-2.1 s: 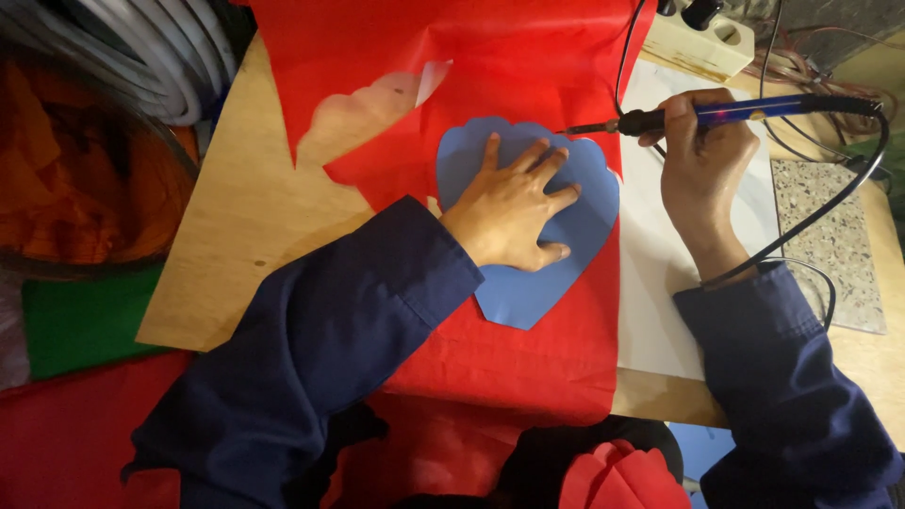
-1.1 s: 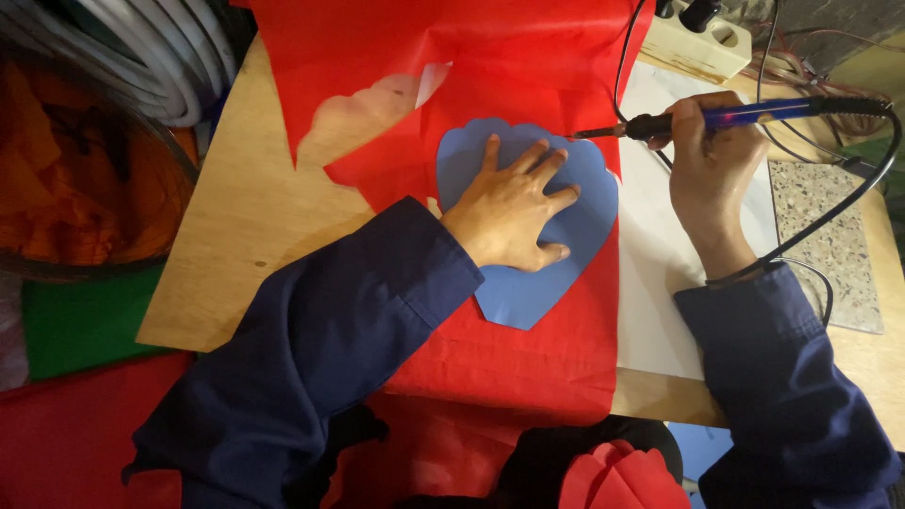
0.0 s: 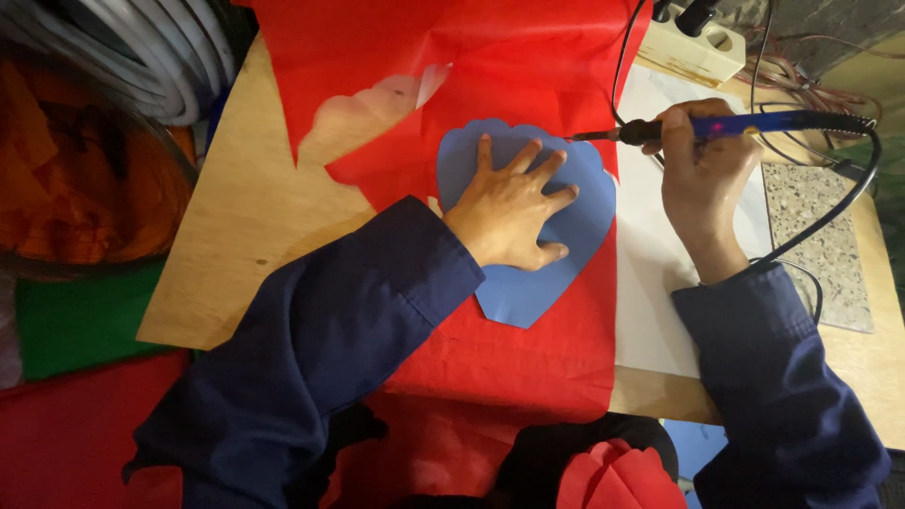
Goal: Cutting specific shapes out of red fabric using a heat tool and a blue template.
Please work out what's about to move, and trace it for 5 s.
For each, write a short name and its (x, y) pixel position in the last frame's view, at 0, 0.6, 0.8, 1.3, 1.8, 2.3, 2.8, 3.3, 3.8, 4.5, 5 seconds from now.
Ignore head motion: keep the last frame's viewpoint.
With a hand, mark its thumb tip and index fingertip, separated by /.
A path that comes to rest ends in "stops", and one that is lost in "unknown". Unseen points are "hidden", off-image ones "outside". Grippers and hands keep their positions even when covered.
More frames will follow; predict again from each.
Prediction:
blue and black soldering iron: (703, 129) (690, 126) (683, 131) (674, 127) (661, 118) (651, 114) (638, 111) (629, 110) (628, 110) (649, 108) (665, 111)
right hand: (675, 111)/(664, 126) (661, 110)/(649, 127) (656, 111)/(644, 129) (645, 111)/(633, 126) (636, 103)/(625, 121) (620, 99)/(612, 127) (606, 96)/(602, 114) (596, 97)/(593, 109) (596, 98)/(591, 110) (621, 94)/(609, 122) (639, 99)/(627, 119)

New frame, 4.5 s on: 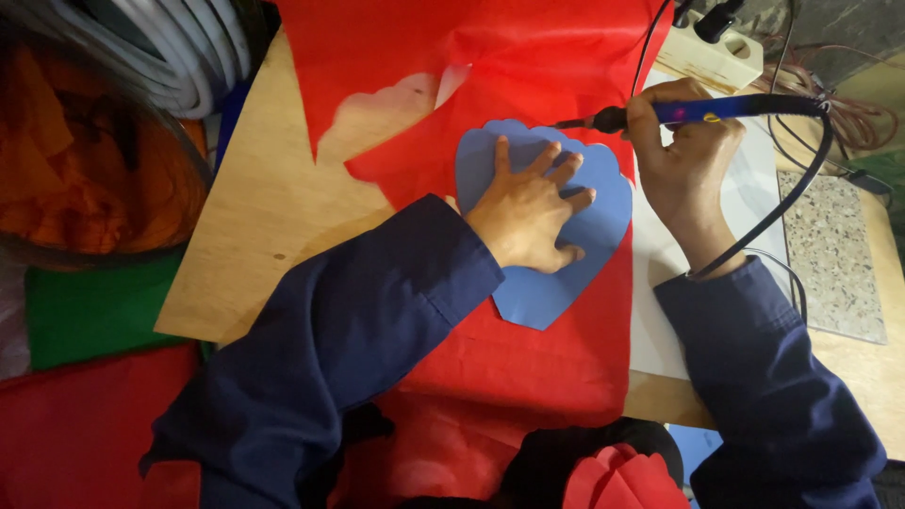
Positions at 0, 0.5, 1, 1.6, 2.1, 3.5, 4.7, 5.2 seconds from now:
blue and black soldering iron: (672, 112) (688, 115) (698, 116) (687, 119) (664, 110) (618, 108) (591, 108) (581, 110)
left hand: (577, 254)/(589, 194) (578, 254)/(590, 195) (574, 248)/(582, 186) (575, 250)/(575, 186) (576, 249)/(576, 180) (569, 260)/(567, 181) stops
right hand: (643, 97)/(629, 125) (662, 103)/(648, 122) (668, 107)/(658, 126) (659, 105)/(645, 125) (633, 96)/(625, 114) (584, 94)/(588, 107) (557, 91)/(559, 103) (544, 96)/(547, 108)

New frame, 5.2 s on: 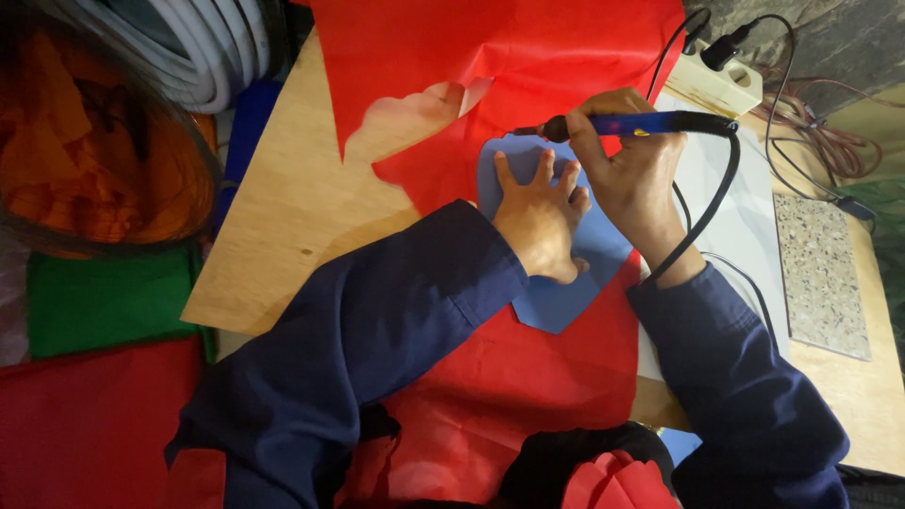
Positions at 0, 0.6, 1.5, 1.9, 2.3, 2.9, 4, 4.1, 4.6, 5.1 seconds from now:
blue and black soldering iron: (609, 124) (605, 127) (589, 133) (586, 139) (587, 144) (856, 225) (588, 358) (586, 355) (576, 347) (576, 366)
left hand: (584, 267)/(583, 191) (586, 268)/(584, 189) (588, 270)/(585, 197) (587, 269)/(579, 209) (587, 265)/(575, 204) (582, 263)/(581, 197) (539, 244)/(555, 185) (540, 244)/(535, 192) (542, 251)/(541, 194) (538, 266)/(541, 197)
right hand: (575, 110)/(576, 121) (572, 114)/(574, 121) (551, 120)/(555, 125) (548, 128)/(553, 134) (539, 130)/(552, 140) (802, 212)/(851, 168) (557, 327)/(567, 321) (553, 321)/(562, 316) (542, 314)/(552, 313) (550, 331)/(551, 333)

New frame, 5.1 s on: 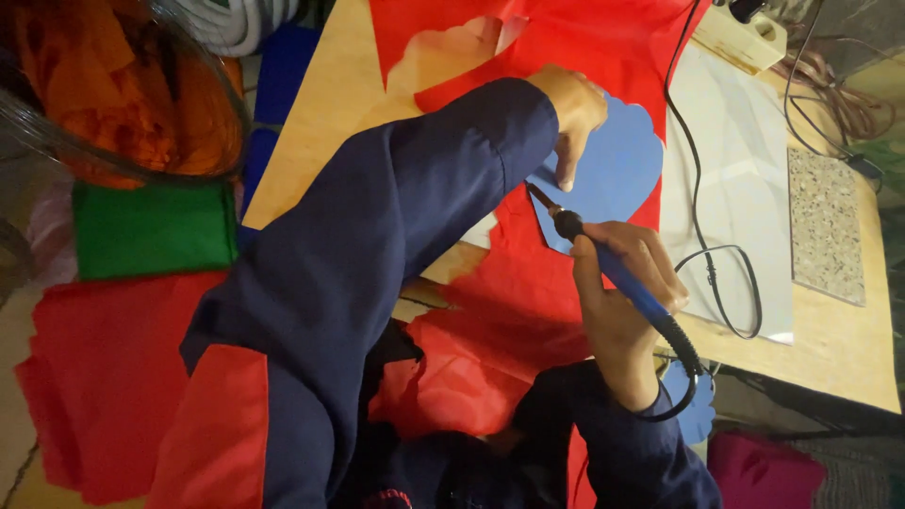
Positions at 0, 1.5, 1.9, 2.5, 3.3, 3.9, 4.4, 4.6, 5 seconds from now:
blue and black soldering iron: (609, 263) (640, 317) (644, 320) (658, 346) (612, 268) (614, 270) (610, 270) (618, 283) (638, 310)
left hand: (566, 199)/(570, 138) (560, 217)/(595, 127) (560, 222)/(593, 126) (561, 223)/(591, 127) (553, 171)/(589, 133) (551, 174)/(588, 129) (553, 175)/(590, 133) (552, 173)/(588, 130) (566, 185)/(597, 121)
right hand: (588, 234)/(589, 235) (615, 287)/(613, 290) (618, 290)/(616, 294) (629, 309)/(626, 314) (587, 236)/(588, 239) (590, 237)/(591, 240) (585, 236)/(586, 238) (590, 245)/(590, 251) (613, 269)/(605, 282)

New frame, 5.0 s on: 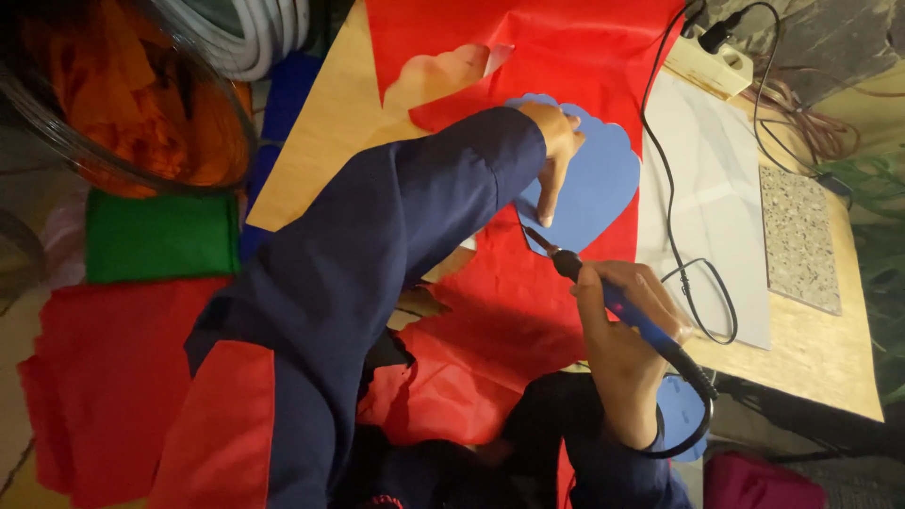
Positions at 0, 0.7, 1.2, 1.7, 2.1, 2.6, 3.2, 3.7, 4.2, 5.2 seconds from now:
blue and black soldering iron: (614, 301) (631, 326) (635, 334) (684, 332) (668, 320) (665, 315) (680, 318) (687, 320) (700, 326) (671, 315)
left hand: (551, 195)/(580, 138) (546, 232)/(580, 141) (544, 233)/(572, 159) (540, 234)/(582, 161) (537, 237)/(593, 162) (540, 234)/(585, 151) (542, 244)/(586, 155) (542, 243)/(586, 154) (537, 242)/(583, 154) (533, 239)/(584, 153)
right hand: (591, 264)/(584, 276) (611, 292)/(600, 300) (613, 299)/(600, 307) (645, 301)/(640, 308) (632, 288)/(626, 294) (638, 287)/(627, 292) (648, 285)/(639, 293) (657, 292)/(649, 298) (669, 295)/(659, 300) (645, 285)/(631, 291)

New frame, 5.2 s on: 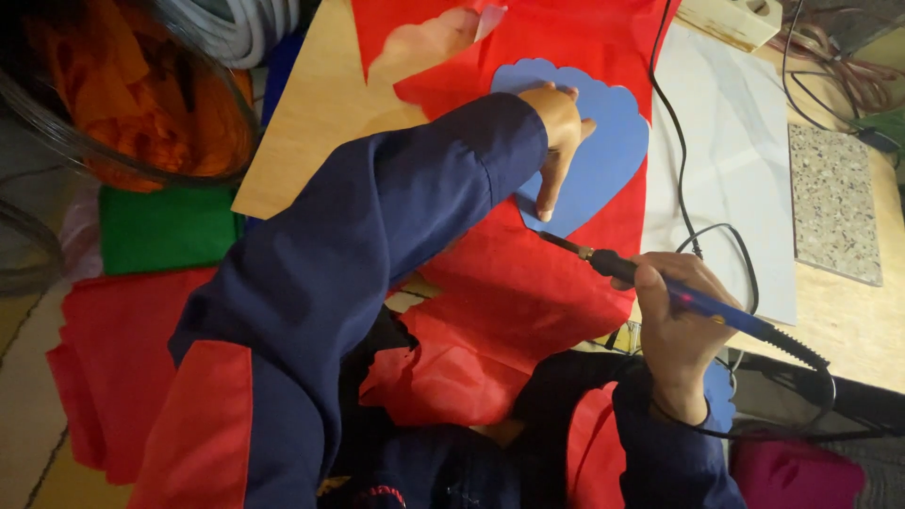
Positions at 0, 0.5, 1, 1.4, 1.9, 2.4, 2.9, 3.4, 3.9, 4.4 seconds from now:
blue and black soldering iron: (673, 291) (675, 282) (691, 287) (702, 291) (711, 295) (644, 389) (785, 350) (845, 386) (626, 316) (564, 228)
left hand: (537, 216)/(592, 121) (538, 215)/(590, 120) (539, 215)/(589, 120) (532, 210)/(586, 117) (538, 209)/(587, 119) (542, 214)/(589, 121) (547, 216)/(592, 124) (544, 214)/(576, 128) (541, 175)/(570, 129) (543, 174)/(576, 116)
right hand: (643, 260)/(631, 267) (641, 250)/(631, 261) (654, 255)/(649, 265) (667, 258)/(657, 267) (677, 267)/(669, 271) (617, 398)/(610, 386) (760, 331)/(744, 329) (799, 373)/(828, 332) (596, 290)/(610, 273) (541, 199)/(550, 194)

